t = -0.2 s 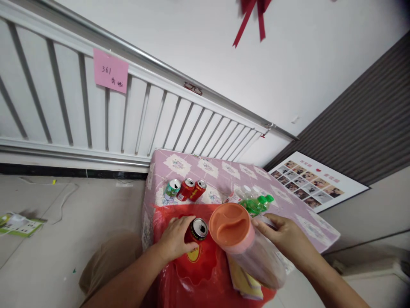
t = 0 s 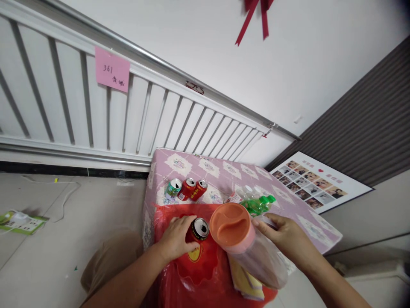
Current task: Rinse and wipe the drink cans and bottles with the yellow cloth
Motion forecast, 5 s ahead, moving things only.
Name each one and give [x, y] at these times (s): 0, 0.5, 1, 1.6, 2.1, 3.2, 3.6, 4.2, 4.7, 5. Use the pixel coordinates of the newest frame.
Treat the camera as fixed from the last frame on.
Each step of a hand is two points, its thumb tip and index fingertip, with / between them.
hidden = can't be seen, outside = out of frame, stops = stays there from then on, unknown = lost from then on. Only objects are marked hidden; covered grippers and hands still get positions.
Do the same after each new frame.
right hand: [251, 220]/[265, 234] [248, 218]/[256, 230] [247, 218]/[255, 230] [245, 218]/[252, 230] [244, 218]/[251, 229] [244, 219]/[251, 228] [245, 218]/[253, 229] [246, 216]/[257, 229] stops

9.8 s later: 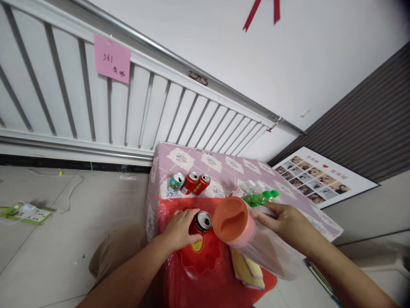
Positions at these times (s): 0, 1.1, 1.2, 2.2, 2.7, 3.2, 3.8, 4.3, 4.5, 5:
clear pitcher with orange lid: [256, 238] [255, 237] [255, 238] [255, 238] [254, 237] [247, 238] [251, 216] [237, 195] [230, 192] [229, 194]
right hand: [251, 209]/[270, 223] [250, 209]/[270, 223] [250, 209]/[269, 223] [250, 210]/[268, 223] [250, 210]/[269, 224] [252, 214]/[259, 225] [277, 200]/[279, 218] [263, 195]/[258, 205] [256, 193]/[251, 203] [254, 203]/[248, 203]

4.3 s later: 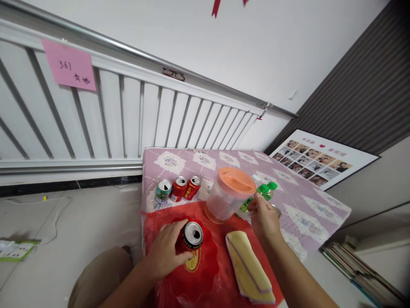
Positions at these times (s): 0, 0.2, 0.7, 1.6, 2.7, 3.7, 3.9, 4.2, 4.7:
red drink can with black rim: [191, 238] [191, 238] [190, 239] [191, 241] [190, 240] [188, 242] [188, 246] [186, 247] [191, 247]
yellow cloth: [249, 266] [249, 266] [249, 266] [244, 261] [245, 261] [237, 260] [228, 264] [220, 269] [227, 274]
left hand: [186, 252]/[187, 221] [186, 252]/[188, 221] [184, 251]/[186, 222] [188, 254]/[192, 225] [189, 257]/[184, 218] [190, 252]/[185, 227] [190, 259]/[185, 231] [190, 258]/[183, 231] [192, 261]/[186, 228]
right hand: [256, 191]/[253, 203] [248, 190]/[245, 202] [248, 201]/[243, 201] [237, 263]/[241, 242] [245, 262]/[241, 242] [248, 250]/[230, 226] [232, 255]/[223, 228] [221, 262]/[213, 234] [229, 269]/[218, 236]

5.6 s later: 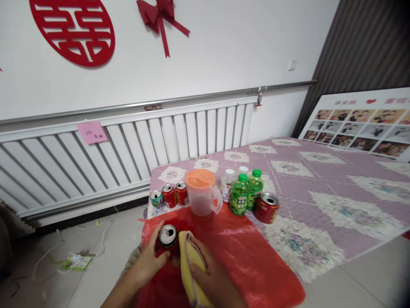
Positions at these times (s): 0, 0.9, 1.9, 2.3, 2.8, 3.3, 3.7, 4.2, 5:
left hand: [166, 251]/[164, 222] [172, 247]/[165, 224] [172, 242]/[166, 224] [168, 246]/[166, 219] [173, 248]/[169, 224] unknown

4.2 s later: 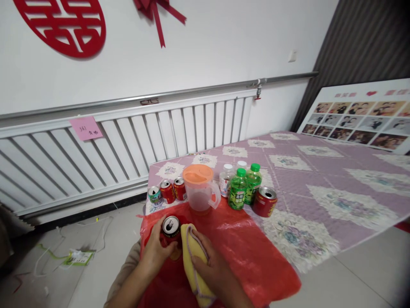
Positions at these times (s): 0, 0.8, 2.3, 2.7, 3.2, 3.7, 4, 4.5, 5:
yellow cloth: [196, 264] [196, 265] [191, 255] [190, 259] stops
left hand: [172, 240]/[166, 217] [168, 244]/[168, 220] [172, 240]/[169, 218] [167, 243]/[168, 218] [165, 241]/[165, 219] [169, 237]/[162, 218] [163, 245]/[166, 220] [168, 241]/[162, 218] [168, 245]/[164, 216]
right hand: [196, 258]/[191, 229] [196, 259]/[191, 230] [189, 252]/[191, 221] [189, 254]/[188, 225] stops

